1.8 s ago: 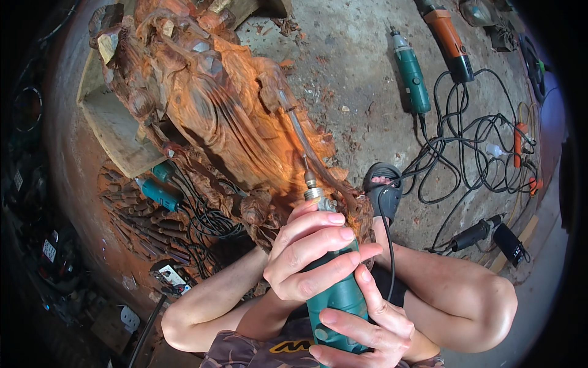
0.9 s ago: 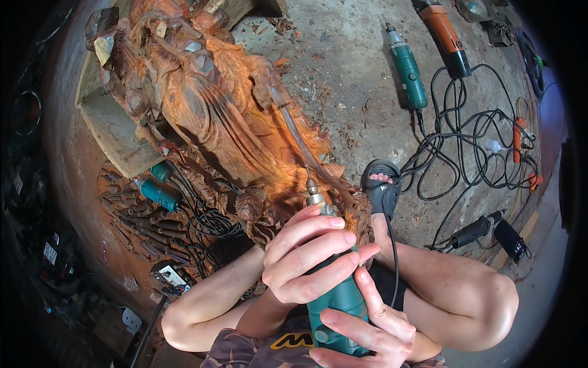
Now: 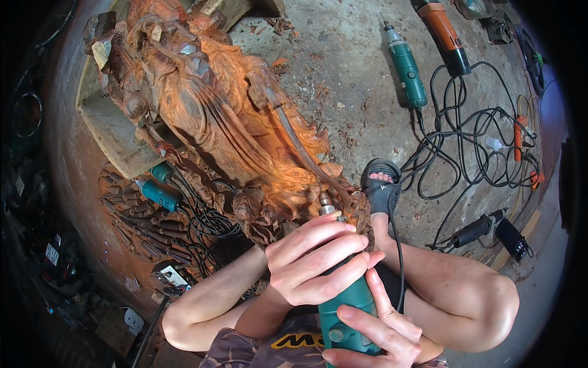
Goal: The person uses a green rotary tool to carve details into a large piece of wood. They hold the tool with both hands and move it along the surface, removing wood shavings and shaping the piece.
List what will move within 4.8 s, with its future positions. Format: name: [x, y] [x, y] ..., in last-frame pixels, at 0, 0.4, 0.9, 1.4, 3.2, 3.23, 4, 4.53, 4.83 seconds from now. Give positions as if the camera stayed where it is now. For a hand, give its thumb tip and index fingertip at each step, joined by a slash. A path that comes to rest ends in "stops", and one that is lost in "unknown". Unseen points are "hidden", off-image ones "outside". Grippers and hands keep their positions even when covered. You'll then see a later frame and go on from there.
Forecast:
green rotary carving tool: [345, 293] [431, 315] [482, 229] [478, 206] [498, 157] [500, 155] [491, 112] [339, 307] [316, 288]
left hand: [376, 253]/[369, 253] [447, 281]/[447, 278] [455, 200]/[462, 174] [445, 178]/[438, 147] [456, 149]/[451, 119] [456, 144]/[451, 115] [451, 107]/[444, 84] [370, 282]/[357, 289] [348, 266]/[337, 274]
right hand: [364, 320]/[390, 315] outside/[466, 344] [513, 337]/[556, 194] [517, 330]/[557, 162] unknown

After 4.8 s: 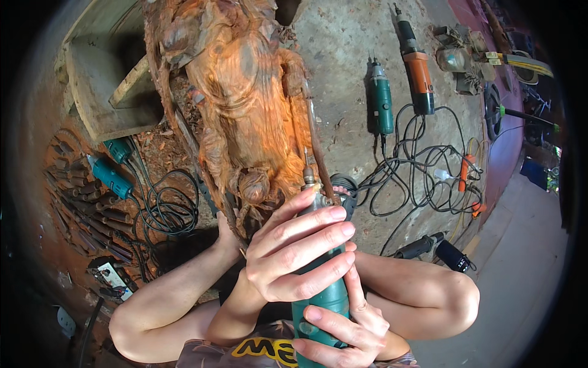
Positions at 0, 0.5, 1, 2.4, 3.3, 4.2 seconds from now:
green rotary carving tool: [319, 276] [317, 263] [318, 264] [390, 295] [455, 208] [478, 155]
left hand: [348, 253]/[353, 254] [339, 236]/[343, 228] [337, 236]/[343, 229] [404, 273]/[412, 263] [434, 179]/[439, 154] [450, 135]/[449, 96]
right hand: [352, 311]/[317, 326] [333, 314]/[302, 319] [311, 324]/[290, 325] [389, 356]/[416, 346] [478, 342]/[530, 212] [542, 272]/[547, 125]

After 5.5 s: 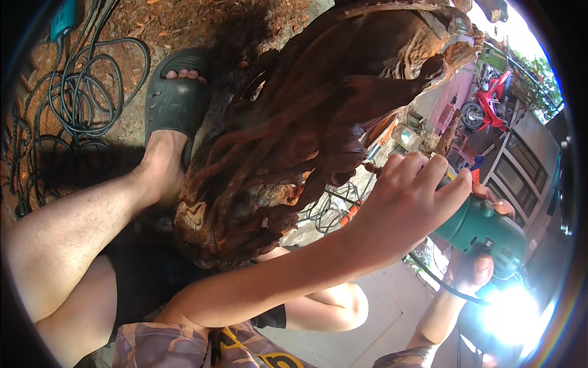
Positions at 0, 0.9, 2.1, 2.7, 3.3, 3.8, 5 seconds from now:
green rotary carving tool: [455, 213] [471, 203] [430, 202] [439, 197] [339, 286] [327, 281] [335, 273]
left hand: [429, 201]/[461, 170] [457, 186]/[480, 163] [404, 186]/[443, 176] [417, 179]/[452, 176] [349, 260]/[371, 252] [332, 248]/[348, 243] [339, 239]/[359, 234]
right hand: [476, 262]/[493, 198] [507, 250]/[508, 198] [455, 234]/[451, 185] [458, 236]/[462, 185] [304, 341]/[333, 342] [294, 330]/[321, 330] [299, 328]/[335, 328]

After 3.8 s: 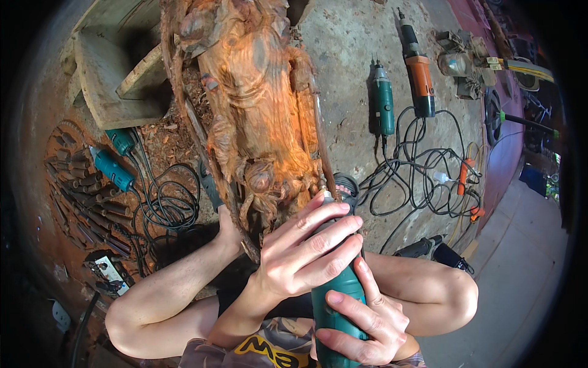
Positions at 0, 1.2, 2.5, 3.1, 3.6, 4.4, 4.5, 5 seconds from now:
green rotary carving tool: [337, 281] [330, 272] [395, 263] [412, 246] [438, 225] [393, 279] [364, 277] [324, 255]
left hand: [347, 246]/[356, 238] [345, 236]/[354, 226] [393, 243]/[402, 225] [404, 226]/[413, 209] [418, 205]/[430, 177] [405, 246]/[412, 242] [386, 260]/[391, 257] [350, 231]/[357, 225]
right hand: [319, 330]/[319, 329] [308, 326]/[312, 326] [388, 346]/[423, 311] [428, 325]/[456, 278] [461, 313]/[489, 247] [403, 330]/[416, 298] [369, 345]/[369, 318] [308, 318]/[313, 329]

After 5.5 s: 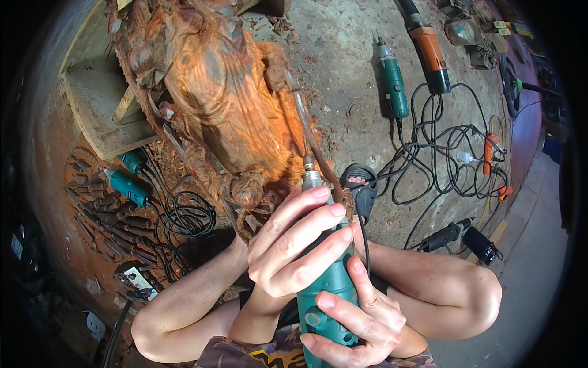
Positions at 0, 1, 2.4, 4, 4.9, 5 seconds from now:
green rotary carving tool: [323, 264] [329, 274] [431, 256] [370, 272] [371, 282] [367, 285]
left hand: [345, 234]/[348, 230] [348, 244]/[353, 239] [425, 223]/[426, 193] [391, 241]/[396, 261] [389, 249]/[390, 264] [390, 252]/[389, 270]
right hand: [318, 324]/[313, 337] [313, 329]/[316, 341] [409, 365]/[483, 309] [387, 315]/[388, 327] [381, 309]/[390, 316] [380, 311]/[390, 316]

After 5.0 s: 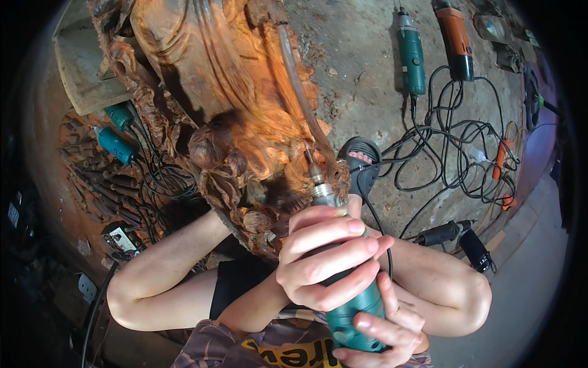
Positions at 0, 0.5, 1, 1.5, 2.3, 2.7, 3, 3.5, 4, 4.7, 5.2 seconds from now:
green rotary carving tool: [348, 279] [333, 263] [338, 265] [333, 262] [344, 271] [363, 278] [398, 258] [396, 243] [395, 245] [412, 233] [339, 276]
left hand: [382, 242]/[377, 267] [385, 228]/[361, 251] [379, 228]/[365, 243] [377, 230]/[361, 252] [368, 228]/[371, 242] [392, 245]/[391, 261] [412, 236]/[427, 236] [400, 208]/[424, 216] [400, 224]/[418, 217] [410, 217]/[422, 204] [369, 258]/[369, 267]
right hand: [360, 309]/[368, 322] [344, 311]/[347, 320] [331, 318]/[326, 324] [364, 286]/[361, 307] [327, 331]/[316, 339] [371, 318]/[374, 339] [399, 318]/[431, 316] [409, 307]/[441, 292] [402, 317]/[434, 303] [416, 317]/[452, 292] [332, 324]/[334, 334]

